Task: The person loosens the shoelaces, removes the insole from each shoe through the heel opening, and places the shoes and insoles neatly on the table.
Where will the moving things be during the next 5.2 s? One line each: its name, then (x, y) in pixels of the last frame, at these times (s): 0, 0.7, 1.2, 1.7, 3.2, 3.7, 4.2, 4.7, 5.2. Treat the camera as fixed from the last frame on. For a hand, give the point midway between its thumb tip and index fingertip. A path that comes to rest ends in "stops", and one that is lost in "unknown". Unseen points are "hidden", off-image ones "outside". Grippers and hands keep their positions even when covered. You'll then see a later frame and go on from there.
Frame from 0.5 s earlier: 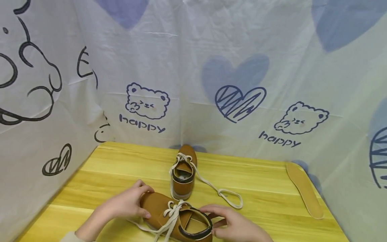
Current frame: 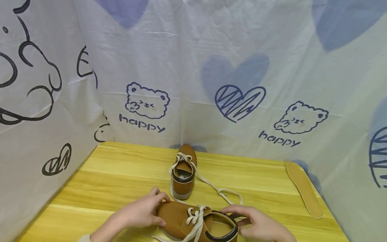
left hand: (169, 208) (185, 205) (190, 211) stops
right hand: (225, 215) (208, 200) (202, 204) (203, 203) (205, 196) (207, 194) (209, 192) (211, 189) (214, 187)

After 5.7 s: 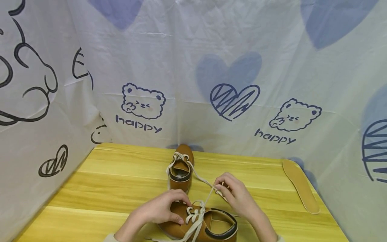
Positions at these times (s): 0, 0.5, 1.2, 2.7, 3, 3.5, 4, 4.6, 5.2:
white shoelace: (200, 215) (201, 214) (202, 213) (205, 210) (205, 209) (206, 208) (207, 208) stops
right hand: (213, 183) (217, 180) (222, 176) (235, 171) (238, 170) (243, 168) (249, 168) (253, 168) (259, 168)

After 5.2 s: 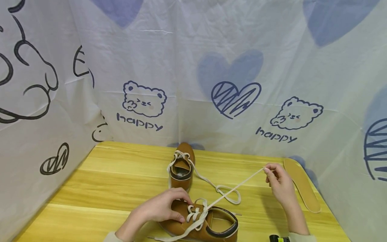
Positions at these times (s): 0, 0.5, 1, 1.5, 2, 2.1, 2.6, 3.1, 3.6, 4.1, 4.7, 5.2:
white shoelace: (210, 205) (212, 205) (213, 205) (214, 204) (215, 204) (215, 204) (218, 204) (220, 206) (215, 208) (210, 208) (209, 208) (207, 209)
right hand: (260, 167) (264, 167) (269, 167) (275, 167) (281, 167) (282, 167) (290, 168) (294, 169) (265, 167) (240, 176) (239, 176) (229, 171)

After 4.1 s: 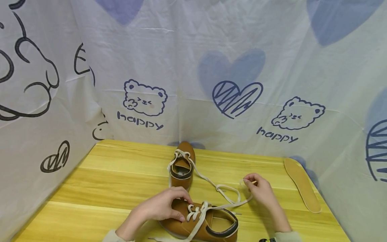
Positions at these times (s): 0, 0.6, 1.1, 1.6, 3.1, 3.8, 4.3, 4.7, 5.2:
white shoelace: (210, 208) (209, 208) (207, 209) (204, 211) (205, 207) (201, 213) (200, 214) (196, 214) (191, 220)
right hand: (241, 176) (240, 176) (230, 171) (208, 189) (180, 230) (204, 193) (204, 203) (199, 203) (185, 221)

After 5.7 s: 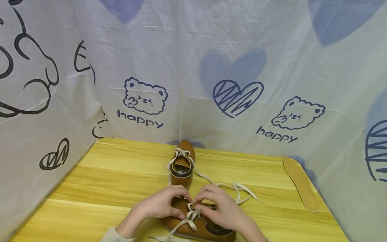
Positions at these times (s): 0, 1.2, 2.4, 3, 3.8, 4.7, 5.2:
right hand: (193, 202) (201, 202) (201, 203) (200, 205) (200, 205) (203, 199) (205, 197)

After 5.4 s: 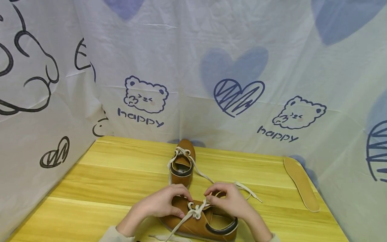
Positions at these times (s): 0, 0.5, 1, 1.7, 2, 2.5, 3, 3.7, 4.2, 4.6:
right hand: (204, 193) (202, 203) (202, 202) (208, 193) (208, 194) (202, 197) (202, 198) (211, 188) (211, 186) (205, 192)

